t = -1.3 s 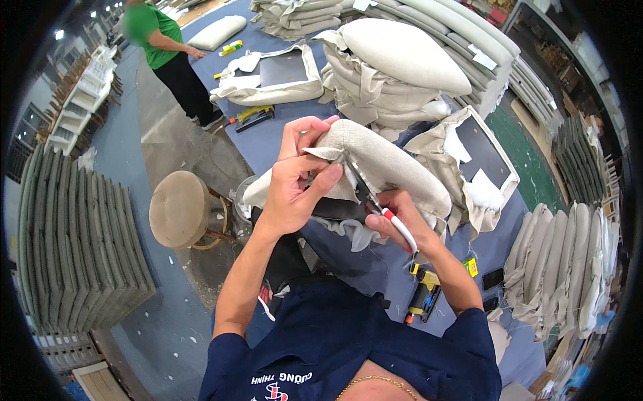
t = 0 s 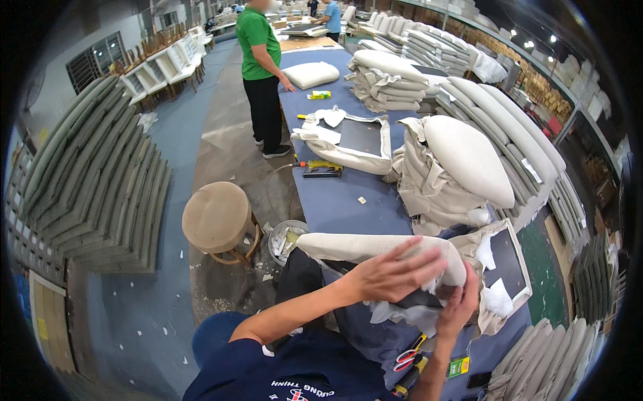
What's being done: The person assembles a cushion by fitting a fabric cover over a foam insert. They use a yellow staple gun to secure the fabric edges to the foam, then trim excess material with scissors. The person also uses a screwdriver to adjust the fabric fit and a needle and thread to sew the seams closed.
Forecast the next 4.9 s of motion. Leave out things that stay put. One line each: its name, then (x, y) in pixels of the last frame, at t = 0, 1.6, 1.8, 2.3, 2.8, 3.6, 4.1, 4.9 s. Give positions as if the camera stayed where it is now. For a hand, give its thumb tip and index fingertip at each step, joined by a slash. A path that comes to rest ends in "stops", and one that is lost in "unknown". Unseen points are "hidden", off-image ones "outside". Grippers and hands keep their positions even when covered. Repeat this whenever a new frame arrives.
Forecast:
beige fabric-covered seat cushion: (382, 266) (383, 270) (381, 270) (369, 271) (392, 262) (400, 271) (393, 271) (388, 268)
left hand: (413, 280)/(427, 274) (271, 247)/(263, 247) (272, 263)/(265, 260) (415, 296)/(404, 243) (408, 175)/(411, 176) (390, 185)/(393, 196) (416, 196)/(423, 212) (389, 195)/(402, 209)
right hand: (463, 285)/(467, 269) (471, 277)/(467, 260) (463, 285)/(465, 265) (422, 305)/(442, 279) (353, 311)/(405, 285) (424, 375)/(422, 378) (412, 400)/(415, 400) (456, 352)/(452, 354)

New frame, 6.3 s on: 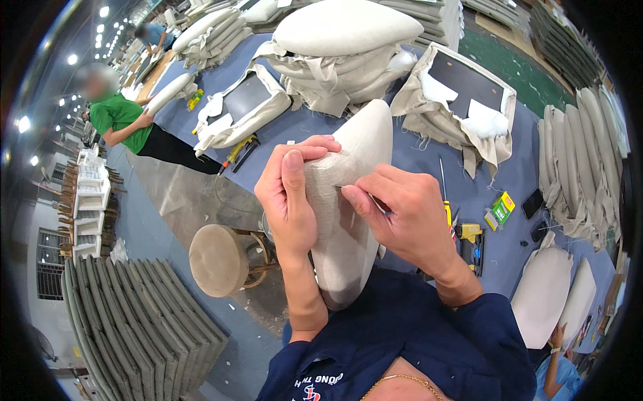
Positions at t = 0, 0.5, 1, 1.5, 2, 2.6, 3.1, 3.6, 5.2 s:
beige fabric-covered seat cushion: (350, 206) (359, 200) (367, 203) (361, 198) (372, 185) (373, 188) (370, 185) (370, 189) (334, 198)
long metal needle: (344, 187) (349, 189) (352, 200) (342, 206) (349, 191) (347, 211) (339, 216) (333, 216) hidden
left hand: (292, 150)/(323, 154) (301, 152)/(334, 152) (305, 159)/(335, 160) (293, 170)/(307, 169) (312, 176)/(319, 175) (309, 195)/(319, 191) (309, 203)/(312, 200) (300, 205)/(310, 201) (330, 157)/(299, 125)
right hand: (350, 194)/(362, 192) (351, 199)/(368, 205) (352, 206)/(374, 213) (341, 212)/(364, 211) (351, 202)/(371, 206) (335, 221)/(354, 214) (339, 227)/(358, 226) (333, 227)/(354, 224) (484, 208)/(498, 188)

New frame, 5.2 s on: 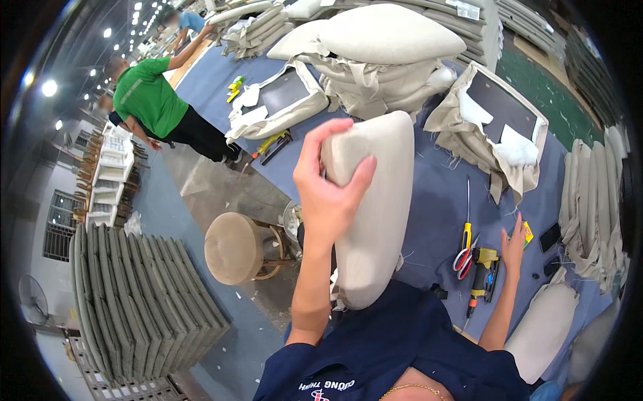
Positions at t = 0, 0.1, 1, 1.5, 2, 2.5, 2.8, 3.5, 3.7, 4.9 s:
beige fabric-covered seat cushion: (370, 209) (369, 210) (412, 204) (379, 221) (376, 204) (388, 200) (384, 207) (424, 225) (437, 234) (412, 215)
left hand: (371, 167)/(343, 131) (371, 149)/(345, 118) (398, 206)/(387, 159) (377, 228)/(351, 196) (369, 216)/(340, 186) (365, 219)/(335, 190) (360, 224)/(336, 191) (423, 242)/(390, 208) (411, 256)/(403, 228) (448, 167)/(456, 126)
right hand: (505, 232)/(521, 214) (502, 221)/(517, 201) (485, 237)/(493, 209) (456, 213)/(466, 180) (440, 389)/(408, 377) (437, 388)/(394, 374) (446, 385)/(401, 371) (471, 218)/(496, 178) (501, 218)/(500, 199) (444, 200)/(458, 177)

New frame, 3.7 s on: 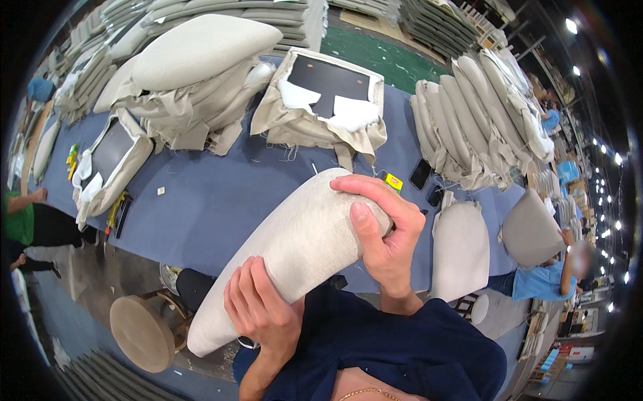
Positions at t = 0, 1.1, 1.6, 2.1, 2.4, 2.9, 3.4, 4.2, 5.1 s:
beige fabric-covered seat cushion: (291, 251) (261, 238) (253, 221) (227, 232) (281, 206) (304, 230) (311, 233) (329, 234) (304, 244)
long metal needle: hidden hidden hidden hidden (402, 198) (342, 137) (329, 164) (335, 173) (291, 187)
left hand: (282, 277)/(257, 259) (272, 178)/(266, 130) (187, 117)/(197, 136) (158, 90)/(173, 99) (241, 54)/(252, 64) (284, 92)/(304, 125) (294, 117)/(312, 129) (329, 135)/(342, 141) (284, 164)/(288, 146)
right hand: (352, 207)/(344, 186) (292, 202)/(297, 174) (388, 217)/(393, 206) (396, 221)/(397, 219) (405, 206)/(400, 205) (361, 159)/(358, 160) (342, 180)/(368, 193) (344, 186)/(353, 197) (304, 201)/(325, 205)

